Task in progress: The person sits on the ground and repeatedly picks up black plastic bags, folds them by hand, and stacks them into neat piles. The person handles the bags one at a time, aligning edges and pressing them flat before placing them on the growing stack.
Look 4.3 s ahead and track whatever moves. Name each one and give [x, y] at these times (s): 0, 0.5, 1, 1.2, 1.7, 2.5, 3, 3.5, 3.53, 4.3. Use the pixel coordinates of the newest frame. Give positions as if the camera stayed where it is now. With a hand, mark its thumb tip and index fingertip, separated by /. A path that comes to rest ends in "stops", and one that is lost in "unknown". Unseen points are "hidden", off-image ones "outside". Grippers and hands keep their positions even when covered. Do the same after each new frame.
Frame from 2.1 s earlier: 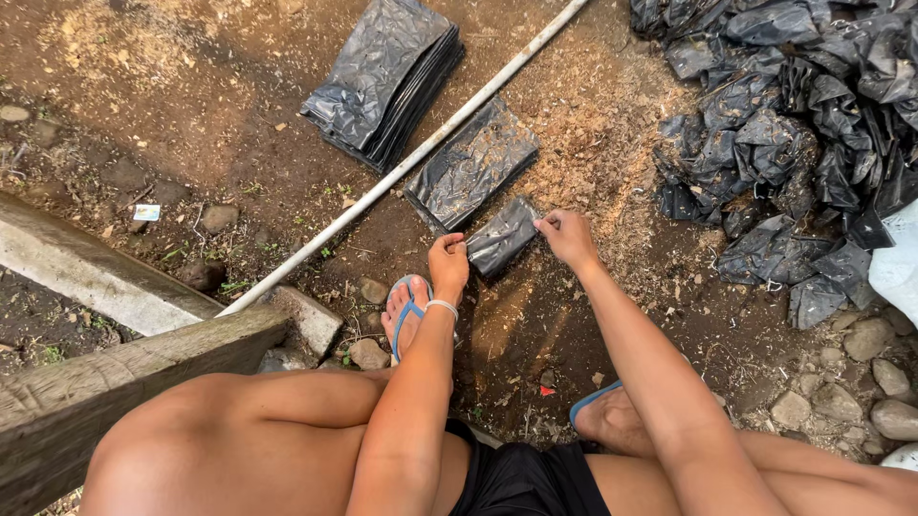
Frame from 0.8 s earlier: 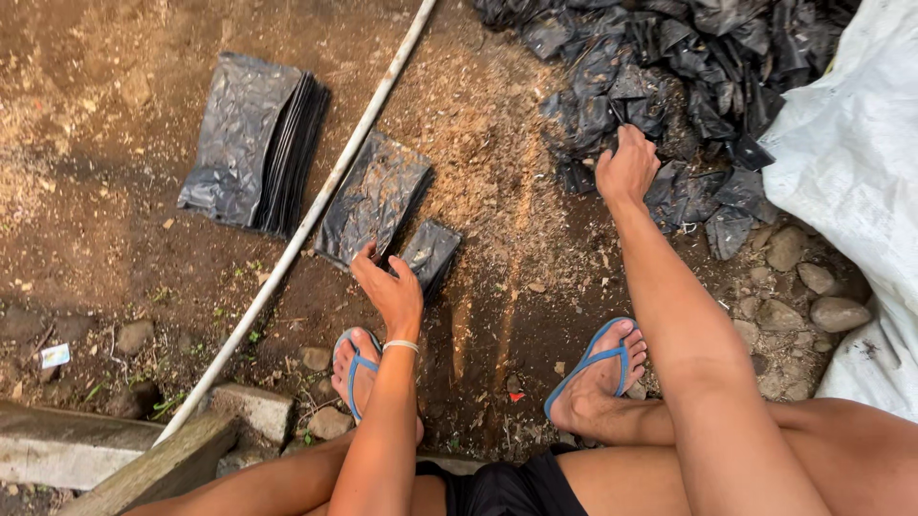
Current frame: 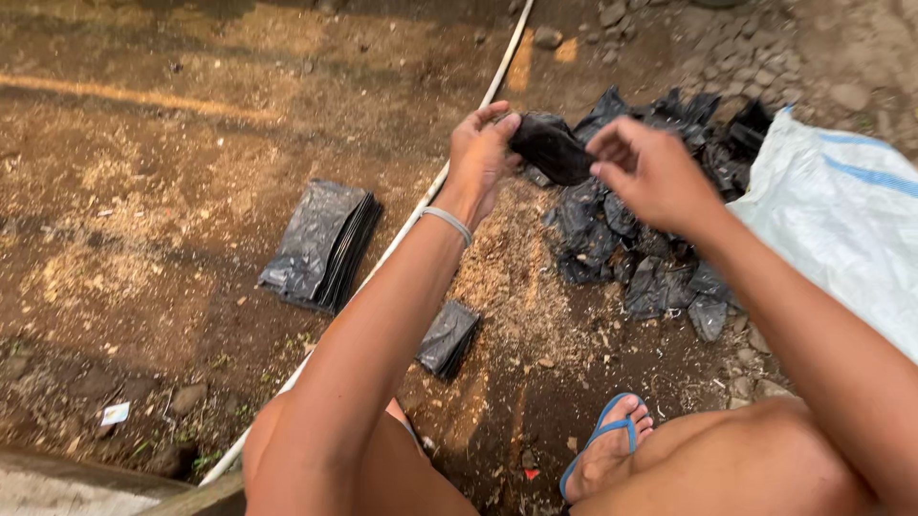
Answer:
small black plastic bag: [551, 149] [559, 164] [540, 154] [528, 149] [539, 149] [558, 146] [551, 162] [569, 159] stops
left hand: [516, 115]/[512, 106] [536, 159]/[544, 140] [509, 121]/[516, 114] [474, 113]/[479, 103] [482, 118]/[484, 111] [498, 125]/[500, 122] [499, 127]/[500, 121] [520, 127]/[521, 121] [519, 127]/[519, 121] [509, 129]/[511, 126]
right hand: [595, 175]/[595, 157] [573, 187]/[578, 179] [570, 197]/[582, 189] [581, 192]/[586, 182] [590, 177]/[591, 177] [626, 157]/[609, 156] [603, 185]/[601, 173] [635, 163]/[629, 169] [634, 164]/[629, 169] [635, 163]/[636, 154]

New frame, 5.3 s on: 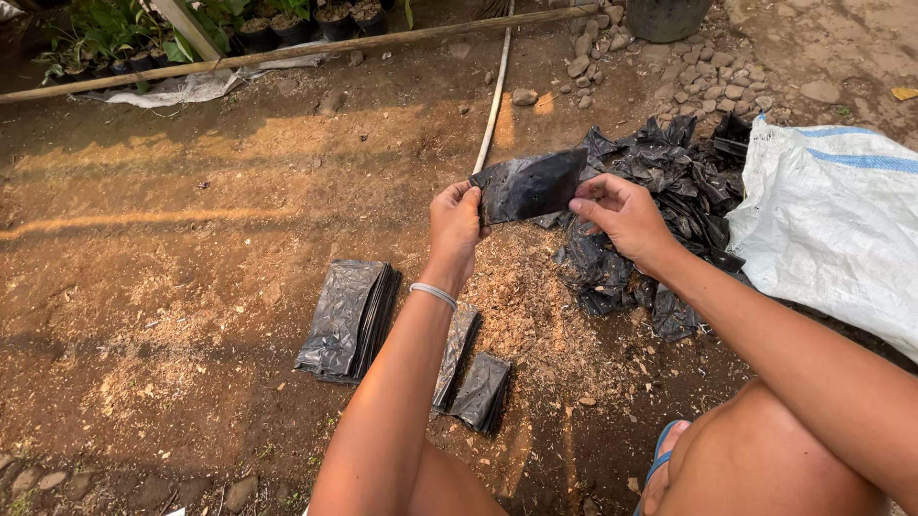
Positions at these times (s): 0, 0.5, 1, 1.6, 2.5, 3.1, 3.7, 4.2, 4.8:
small black plastic bag: [528, 186] [525, 205] [531, 217] [526, 204] [545, 246] [527, 234] [506, 192] [550, 199] [556, 216]
left hand: [475, 186]/[483, 188] [461, 196]/[456, 194] [458, 203]/[463, 207] [460, 205]/[457, 208] [496, 205]/[506, 211] [510, 194]/[510, 196] [505, 187]/[496, 183] [541, 245]/[541, 242] [526, 265]/[518, 271]
right hand: [575, 204]/[577, 194] [574, 200]/[576, 197] [569, 206]/[574, 202] [569, 215]/[576, 210] [541, 234]/[548, 215] [545, 237]/[548, 231] [542, 228]/[536, 228] [568, 200]/[559, 205] [585, 191]/[577, 195]

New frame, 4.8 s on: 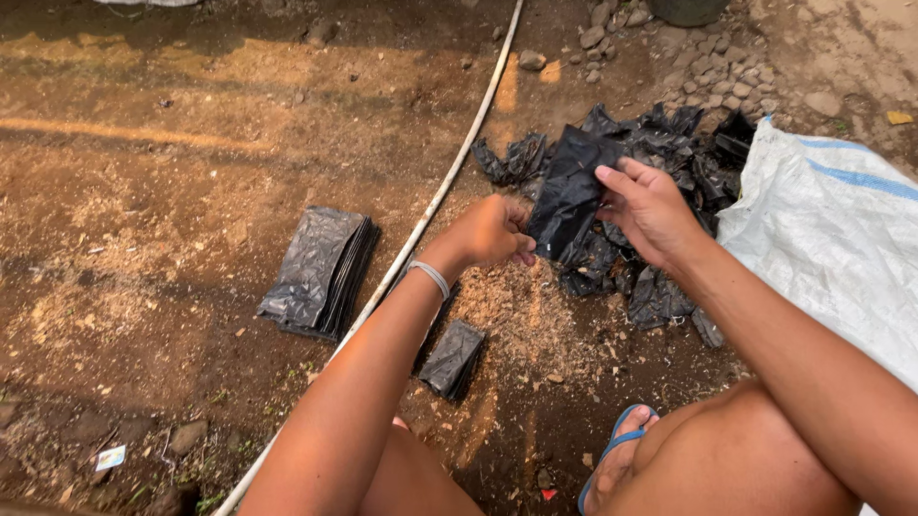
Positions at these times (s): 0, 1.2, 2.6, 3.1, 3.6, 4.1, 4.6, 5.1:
small black plastic bag: [571, 193] [463, 346] [469, 348] [464, 361] stops
left hand: [530, 241]/[522, 247] [434, 351]/[428, 351] [475, 377]/[439, 337] [461, 370]/[445, 339] [474, 381]/[439, 338] [462, 381]/[444, 344] [472, 389]/[449, 349] [479, 401]/[457, 359]
right hand: [607, 172]/[598, 174] [488, 313]/[485, 322] [490, 339]/[474, 309] [473, 340]/[451, 325] [472, 347]/[453, 335] [482, 351]/[459, 339] [477, 355]/[449, 334] [472, 384]/[459, 345]

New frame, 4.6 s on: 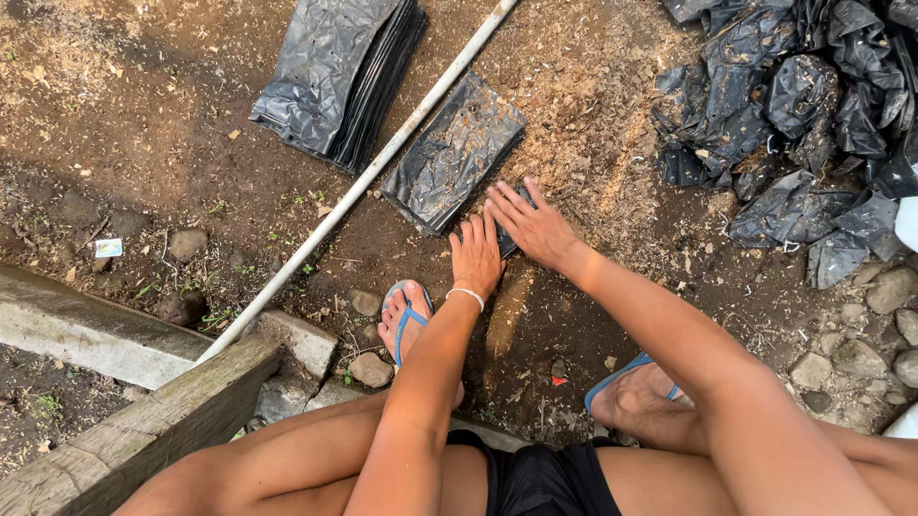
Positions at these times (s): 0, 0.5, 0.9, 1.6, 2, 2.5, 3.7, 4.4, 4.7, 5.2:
small black plastic bag: [505, 229] [505, 226] [501, 226] [497, 218] [476, 215] stops
small black plastic bag: hidden hidden hidden hidden hidden outside outside [730, 119] [727, 127] [697, 132]
left hand: [501, 260]/[483, 210] [507, 282]/[491, 231] [503, 303]/[493, 239] [499, 293]/[488, 230] [504, 268]/[480, 221] [631, 151]/[600, 48] outside [645, 30]/[637, 10] [640, 52]/[642, 24] [635, 22]/[646, 29]
right hand: [518, 232]/[488, 200] [503, 267]/[496, 213] [503, 262]/[494, 211] [528, 209]/[542, 163] [651, 118]/[696, 90] outside [863, 56]/[870, 12] [696, 224]/[695, 166] [662, 271]/[681, 160] [649, 249]/[702, 191]

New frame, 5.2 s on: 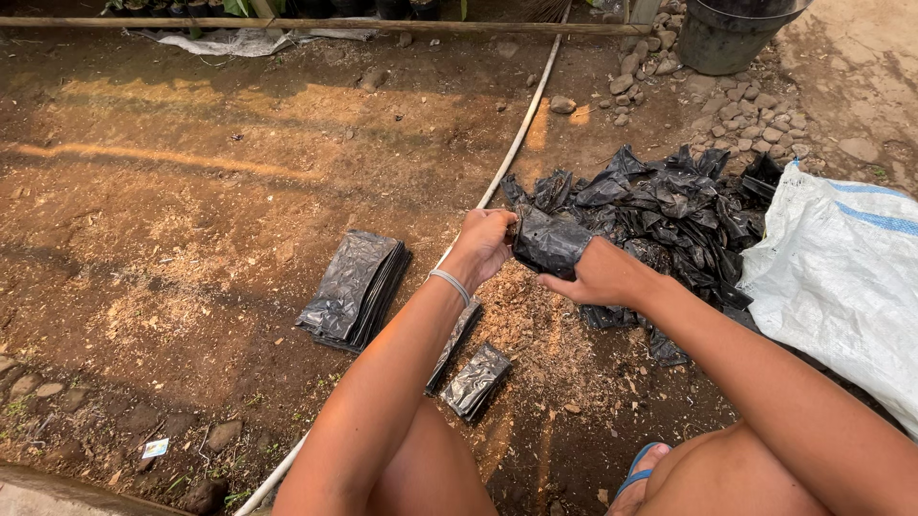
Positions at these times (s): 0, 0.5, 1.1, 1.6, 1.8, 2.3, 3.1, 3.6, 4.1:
small black plastic bag: [549, 241] [555, 233] [557, 228] [516, 214] [507, 222] [530, 237] [537, 228] [544, 211] [558, 200]
left hand: [515, 212]/[520, 214] [514, 202]/[521, 193] [515, 199]/[522, 188] [483, 183]/[480, 167] [493, 192]/[485, 173] [493, 202]/[499, 188] [487, 197]/[492, 200] [489, 195]/[489, 194] [505, 197]/[517, 192]
right hand: [545, 284]/[562, 263] [544, 273]/[550, 248] [540, 267]/[545, 228] [593, 251]/[591, 245] [610, 232]/[607, 227] [572, 235]/[579, 222] [577, 218]/[585, 208] [587, 208]/[588, 206] [602, 196]/[602, 195]

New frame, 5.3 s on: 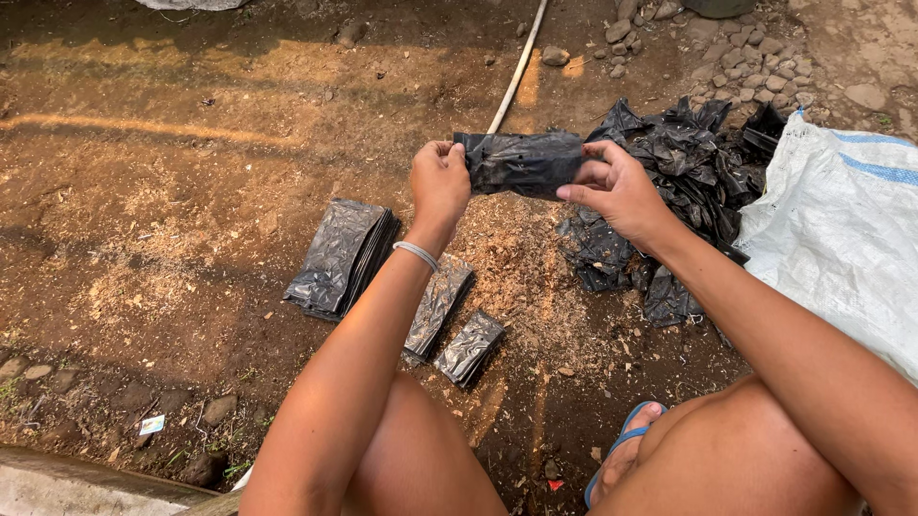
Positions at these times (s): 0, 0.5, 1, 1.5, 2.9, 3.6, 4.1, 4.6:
small black plastic bag: [521, 163] [519, 166] [536, 167] [532, 154] [552, 185] [527, 167] [537, 198] [524, 167]
left hand: [459, 144]/[460, 155] [459, 144]/[459, 152] [473, 145]/[467, 148] [465, 135]/[467, 128] [488, 142]/[501, 137] [450, 132]/[459, 125] [489, 161]/[495, 151] [460, 157]/[477, 146]
right hand: [564, 191]/[572, 156] [565, 182]/[567, 177] [586, 153]/[591, 153] [581, 148]/[590, 140] [571, 167]/[550, 183] [584, 171]/[584, 166] [531, 203]/[545, 177] [569, 192]/[578, 178]

